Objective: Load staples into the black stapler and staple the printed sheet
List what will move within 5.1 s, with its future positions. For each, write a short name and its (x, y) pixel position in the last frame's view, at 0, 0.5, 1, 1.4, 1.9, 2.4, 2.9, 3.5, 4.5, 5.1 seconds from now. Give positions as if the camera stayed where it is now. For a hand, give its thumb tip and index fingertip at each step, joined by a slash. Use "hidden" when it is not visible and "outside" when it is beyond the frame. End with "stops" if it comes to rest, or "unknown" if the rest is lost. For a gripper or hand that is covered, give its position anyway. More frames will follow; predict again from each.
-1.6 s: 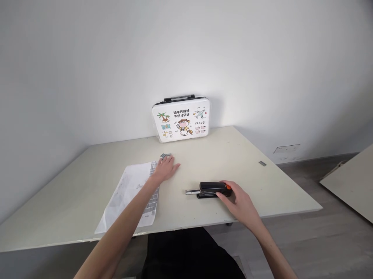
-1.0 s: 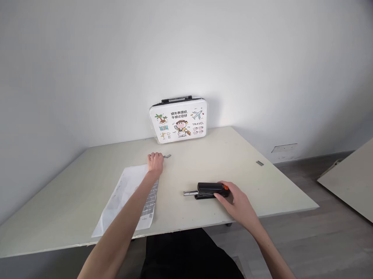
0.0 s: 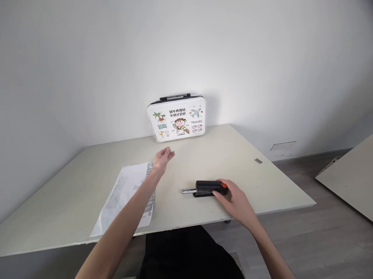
strip of metal staples: (171, 153) (188, 187) (187, 186) (182, 183) (184, 184) (188, 189) (187, 189) (188, 191) hidden hidden
left hand: (170, 148)/(172, 148) (189, 190)/(195, 184) (187, 189)/(193, 184) (180, 181)/(186, 179) (183, 181)/(187, 183) (188, 191)/(188, 187) (188, 192)/(188, 188) (189, 193)/(189, 189) (203, 200)/(202, 191) (192, 205)/(195, 193)
right hand: (217, 191)/(216, 183) (217, 191)/(217, 183) (217, 191)/(217, 183) (217, 191)/(217, 183) (217, 191)/(217, 183) (217, 191)/(217, 183) (217, 191)/(217, 183) (217, 191)/(217, 184) (220, 192)/(217, 186) (228, 184)/(219, 184)

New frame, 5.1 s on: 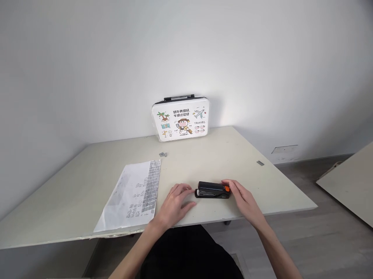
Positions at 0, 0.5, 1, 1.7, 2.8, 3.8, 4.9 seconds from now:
printed paper sheet: (133, 194) (133, 194) (144, 203) (169, 198) (176, 186) hidden (177, 184)
left hand: (195, 203)/(197, 192) (173, 201)/(174, 189) (151, 232)/(159, 209) (176, 223)/(195, 208) (201, 208)/(201, 186) unknown
right hand: (231, 184)/(222, 184) (225, 187)/(220, 184) (225, 188)/(219, 186) (222, 190)/(217, 187) (204, 171)/(206, 182) (192, 175)/(192, 183) (193, 182)/(192, 182)

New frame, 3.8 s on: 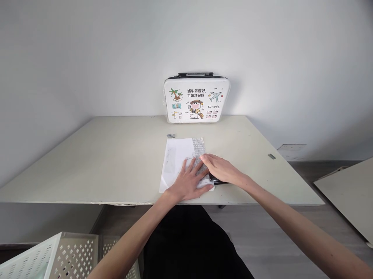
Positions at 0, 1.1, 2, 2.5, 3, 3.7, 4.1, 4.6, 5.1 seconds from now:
black stapler with orange button: (218, 178) (228, 173) (222, 176) (228, 175) (239, 165) (245, 163) (246, 163) (213, 164) (185, 169)
printed paper sheet: hidden (186, 164) (177, 166) (180, 167) (185, 169) (232, 149) (247, 149) (243, 152) (243, 152)
right hand: (203, 157)/(200, 165) (201, 164)/(199, 164) (230, 169)/(227, 178) (230, 179)/(230, 177) (240, 169)/(240, 170) (246, 169)/(246, 166) (246, 168)/(246, 166) (214, 169)/(214, 166) (194, 166)/(189, 166)

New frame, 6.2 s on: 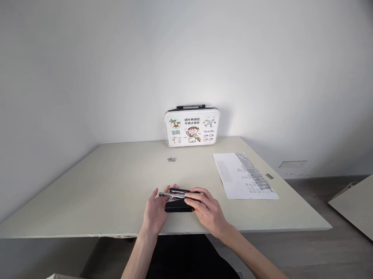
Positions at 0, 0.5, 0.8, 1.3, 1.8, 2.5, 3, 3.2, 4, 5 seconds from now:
black stapler with orange button: (181, 201) (188, 193) (184, 189) (168, 182) (161, 165) (164, 161) stops
strip of metal staples: hidden hidden hidden hidden hidden (182, 194) (274, 180) (274, 181) stops
left hand: (161, 189)/(169, 186) (158, 189)/(162, 187) (163, 194)/(164, 184) (156, 195)/(155, 186) (154, 193)/(154, 192) (170, 184)/(181, 180) (166, 193)/(168, 194) (165, 194)/(167, 195) (172, 177)/(170, 170) (172, 201)/(172, 188)
right hand: (195, 202)/(184, 201) (204, 195)/(191, 192) (201, 194)/(189, 189) (176, 184)/(173, 180) (164, 169)/(165, 164) (184, 195)/(184, 194) (274, 181)/(277, 183) (272, 182)/(274, 180) (231, 194)/(229, 196) (225, 201)/(227, 209)

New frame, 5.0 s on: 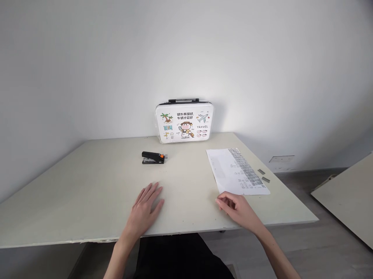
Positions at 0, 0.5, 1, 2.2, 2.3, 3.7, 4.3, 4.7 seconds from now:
printed paper sheet: (235, 170) (235, 170) (234, 171) (164, 216) (155, 212) (144, 199) stops
left hand: (162, 202)/(163, 187) (161, 202)/(163, 188) (161, 202)/(163, 188) (157, 203)/(156, 187) (149, 200)/(149, 186) (130, 188)/(130, 181) stops
right hand: (218, 200)/(220, 208) (228, 190)/(226, 190) (236, 185)/(234, 174) (188, 214)/(182, 203) (208, 201)/(203, 195) (227, 189)/(223, 189) stops

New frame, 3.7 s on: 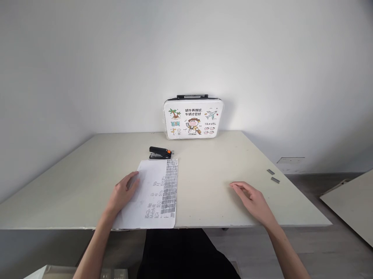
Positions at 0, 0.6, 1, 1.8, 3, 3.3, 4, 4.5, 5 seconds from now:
black stapler with orange button: (160, 153) (160, 153) (160, 153) (161, 152) (222, 188) stops
strip of metal staples: hidden hidden hidden hidden (176, 150) (176, 150) (173, 150) (184, 151) (197, 175)
left hand: (138, 180)/(138, 174) (139, 180)/(138, 174) (140, 180)/(140, 174) (159, 151)/(158, 149) (217, 192)/(215, 181) (210, 192)/(207, 192) (174, 153)/(174, 150) (184, 155)/(186, 150) (195, 179)/(200, 173)

